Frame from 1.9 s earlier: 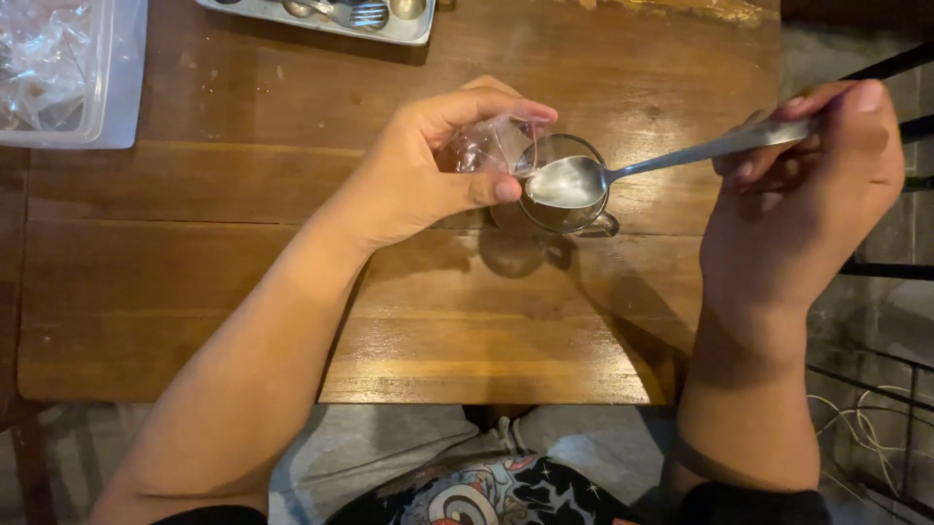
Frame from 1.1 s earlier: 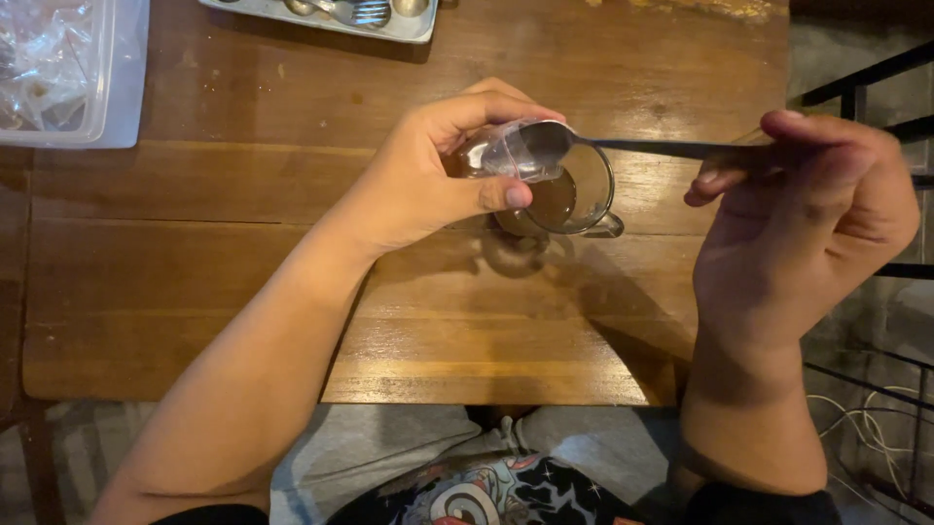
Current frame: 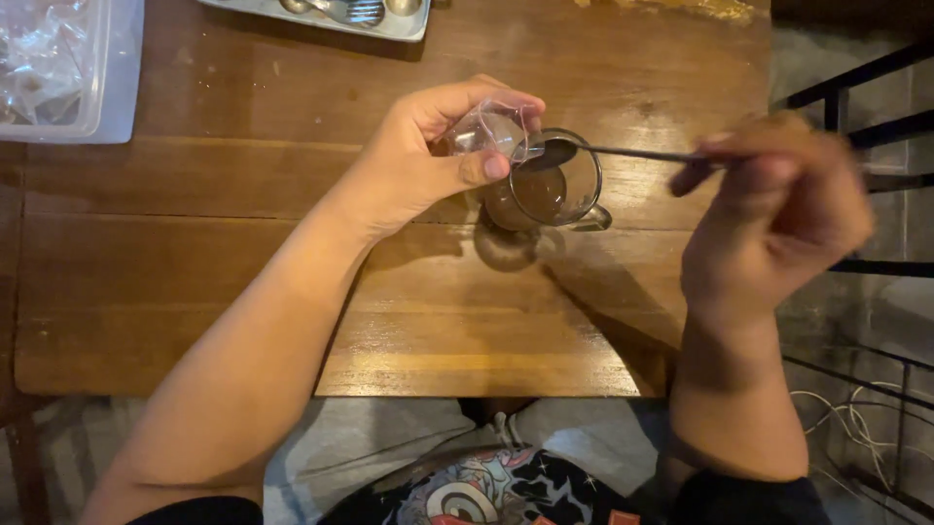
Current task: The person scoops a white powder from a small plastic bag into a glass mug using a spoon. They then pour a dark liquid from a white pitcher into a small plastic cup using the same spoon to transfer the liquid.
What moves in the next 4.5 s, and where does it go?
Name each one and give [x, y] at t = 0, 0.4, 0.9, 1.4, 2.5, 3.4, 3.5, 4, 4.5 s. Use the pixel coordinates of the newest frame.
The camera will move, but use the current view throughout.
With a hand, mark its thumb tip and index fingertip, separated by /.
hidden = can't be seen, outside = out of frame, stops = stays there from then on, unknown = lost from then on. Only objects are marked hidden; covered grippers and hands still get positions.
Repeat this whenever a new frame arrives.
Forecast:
long metal spoon: [642, 155] [579, 184] [650, 152] [701, 134] [659, 128] [570, 198] [560, 196] [531, 131] outside
small clear plastic bag: [490, 131] [493, 135] [491, 133] [488, 134] [486, 133] [451, 73] [449, 74] [437, 64] [420, 59]
glass mug: [546, 182] [546, 182] [546, 182] [546, 182] [546, 182] [546, 182] [546, 182] [534, 190] [531, 18]
left hand: [514, 164]/[534, 112] [513, 166]/[535, 113] [516, 172]/[536, 107] [520, 177]/[537, 106] [513, 166]/[537, 110] [442, 47]/[498, 52] [439, 44]/[496, 52] [423, 31]/[481, 34] [400, 16]/[470, 23]
right hand: [776, 162]/[719, 155] [624, 156]/[592, 176] [815, 88]/[748, 124] [913, 87]/[832, 116] [874, 156]/[803, 142] [569, 198]/[575, 188] [544, 206]/[567, 183] [499, 231]/[539, 119] [508, 39]/outside

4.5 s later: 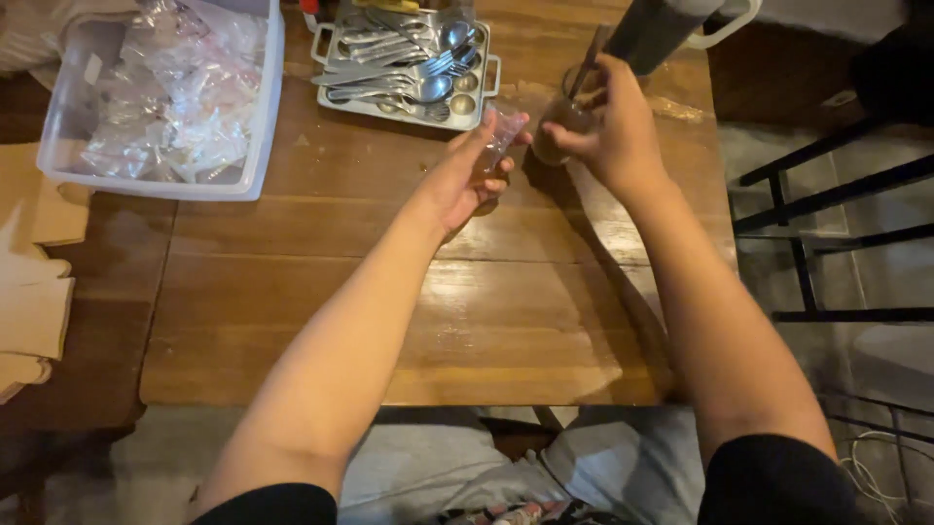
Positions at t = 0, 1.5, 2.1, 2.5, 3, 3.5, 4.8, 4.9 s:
long metal spoon: [584, 70] outside hidden hidden hidden hidden hidden hidden
small clear plastic bag: [496, 141] [546, 152] [537, 165] [536, 163] [536, 164] [538, 166] [539, 179] [540, 179]
glass mug: [569, 117] outside stops
left hand: [493, 115]/[525, 120] [568, 167]/[567, 167] [529, 150]/[528, 140] [528, 145]/[526, 138] [535, 146]/[533, 143] [544, 158]/[541, 152] [551, 166]/[544, 161] [549, 164]/[543, 159]
right hand: [546, 130]/[592, 62] [552, 163]/[557, 165] [557, 155]/[560, 155] [560, 154]/[564, 154] [550, 158]/[552, 153] [544, 163]/[547, 162] stops

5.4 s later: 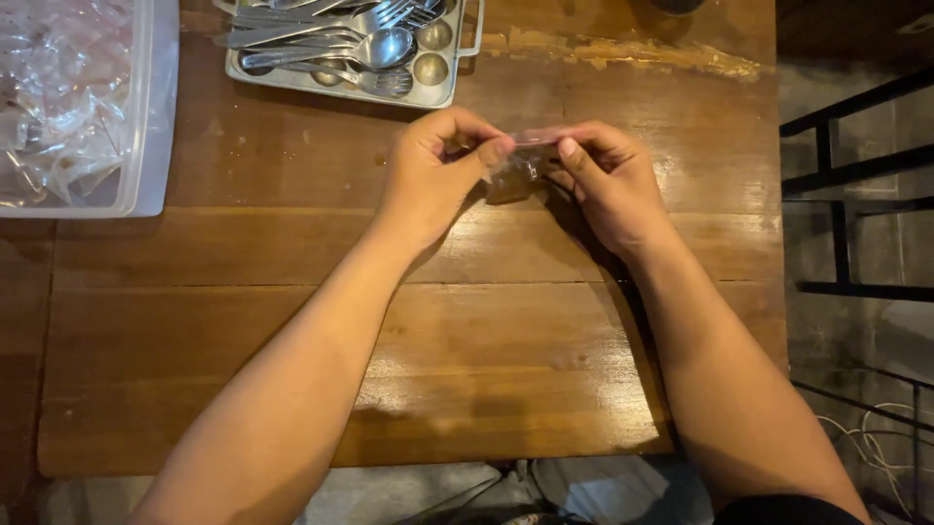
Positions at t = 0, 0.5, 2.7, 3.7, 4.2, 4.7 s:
small clear plastic bag: [518, 166] [509, 163] [307, 101] stops
left hand: [514, 138]/[504, 131] [506, 136]/[497, 137] [418, 92]/[402, 118] [452, 125]/[458, 142] [452, 133]/[455, 142] [458, 123]/[445, 131]
right hand: [551, 138]/[545, 135] [512, 190]/[518, 146] unknown

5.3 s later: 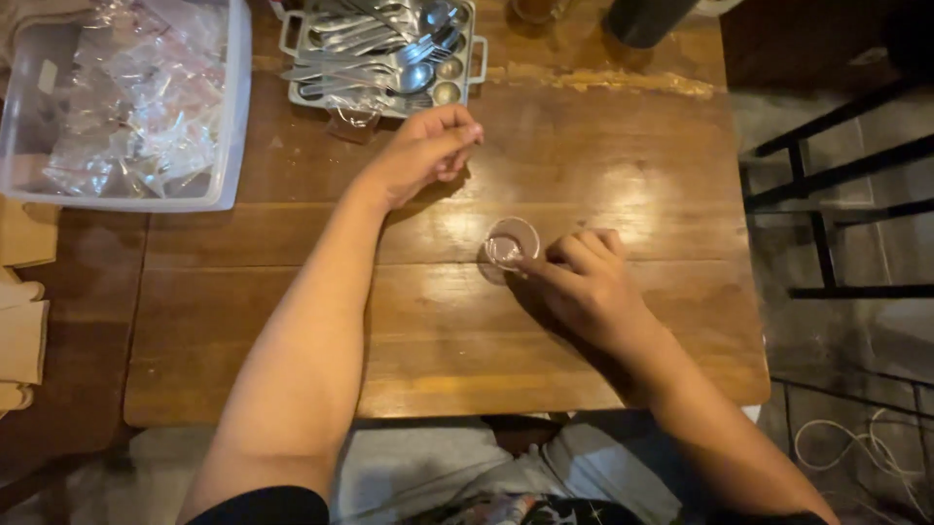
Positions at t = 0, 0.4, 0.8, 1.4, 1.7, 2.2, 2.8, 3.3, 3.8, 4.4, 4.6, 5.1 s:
white plastic pitcher: [649, 17] [649, 17] [649, 17] [649, 17] [649, 17] [649, 17] [649, 17] [649, 17] [683, 37] [743, 321] [764, 484] outside
left hand: [477, 129]/[473, 136] [481, 124]/[480, 148] [444, 136]/[454, 145] [298, 341]/[292, 338] [314, 351]/[307, 349] outside outside [474, 357]/[431, 310] [462, 356]/[430, 314] [471, 364]/[438, 319] [471, 367]/[439, 321] [496, 361]/[434, 288]
right hand: [529, 271]/[519, 264] [637, 297]/[648, 250] [703, 334]/[730, 290] [723, 350]/[760, 323] [715, 359]/[747, 336] [717, 357]/[747, 334] [714, 342]/[744, 328] [738, 39]/outside outside [763, 205]/[762, 216] [761, 280]/[760, 289] [711, 341]/[787, 307]

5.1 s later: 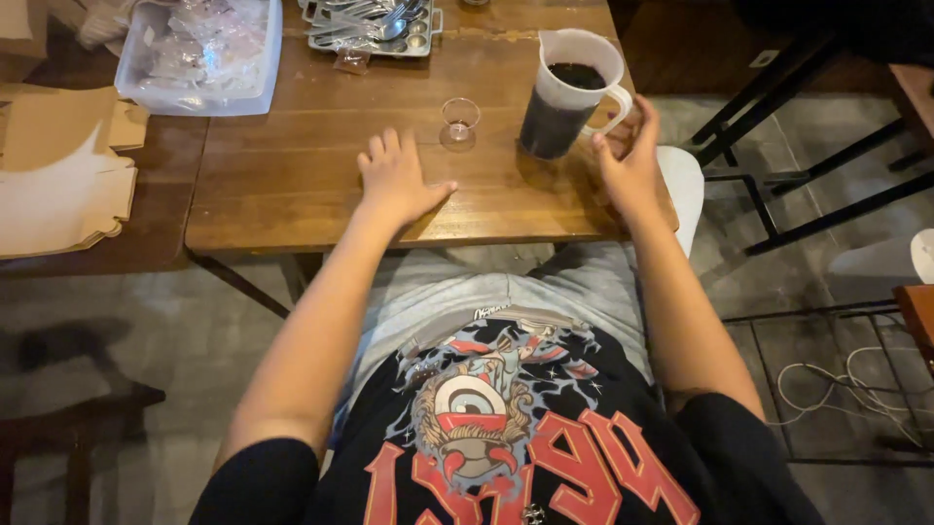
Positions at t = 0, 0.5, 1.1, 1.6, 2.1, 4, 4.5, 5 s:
left hand: [456, 184]/[408, 134] [477, 134]/[460, 105] [479, 139]/[463, 105] [480, 142]/[462, 112] [485, 144]/[467, 115] unknown
right hand: [594, 136]/[630, 97] [574, 139]/[590, 105] [572, 147]/[560, 122] [642, 108]/[609, 77] [607, 122]/[573, 118] [543, 78]/[548, 60] [539, 78]/[545, 59] [538, 78]/[552, 58]

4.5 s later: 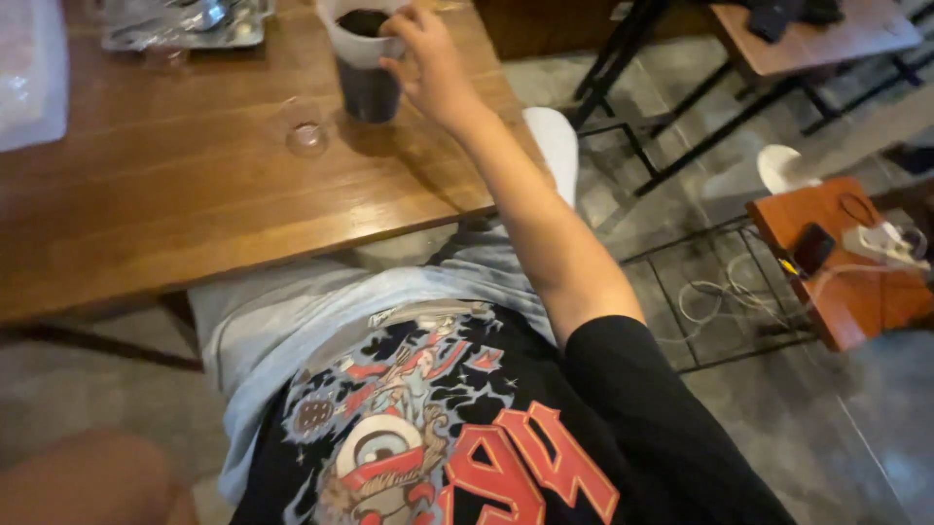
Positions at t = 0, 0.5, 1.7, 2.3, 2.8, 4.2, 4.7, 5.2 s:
small clear plastic cup: [304, 124] [304, 124] outside outside outside outside outside outside
right hand: [380, 59]/[379, 38] [376, 60]/[385, 36] outside [336, 1]/[352, 8] [345, 38]/[350, 40] outside outside outside

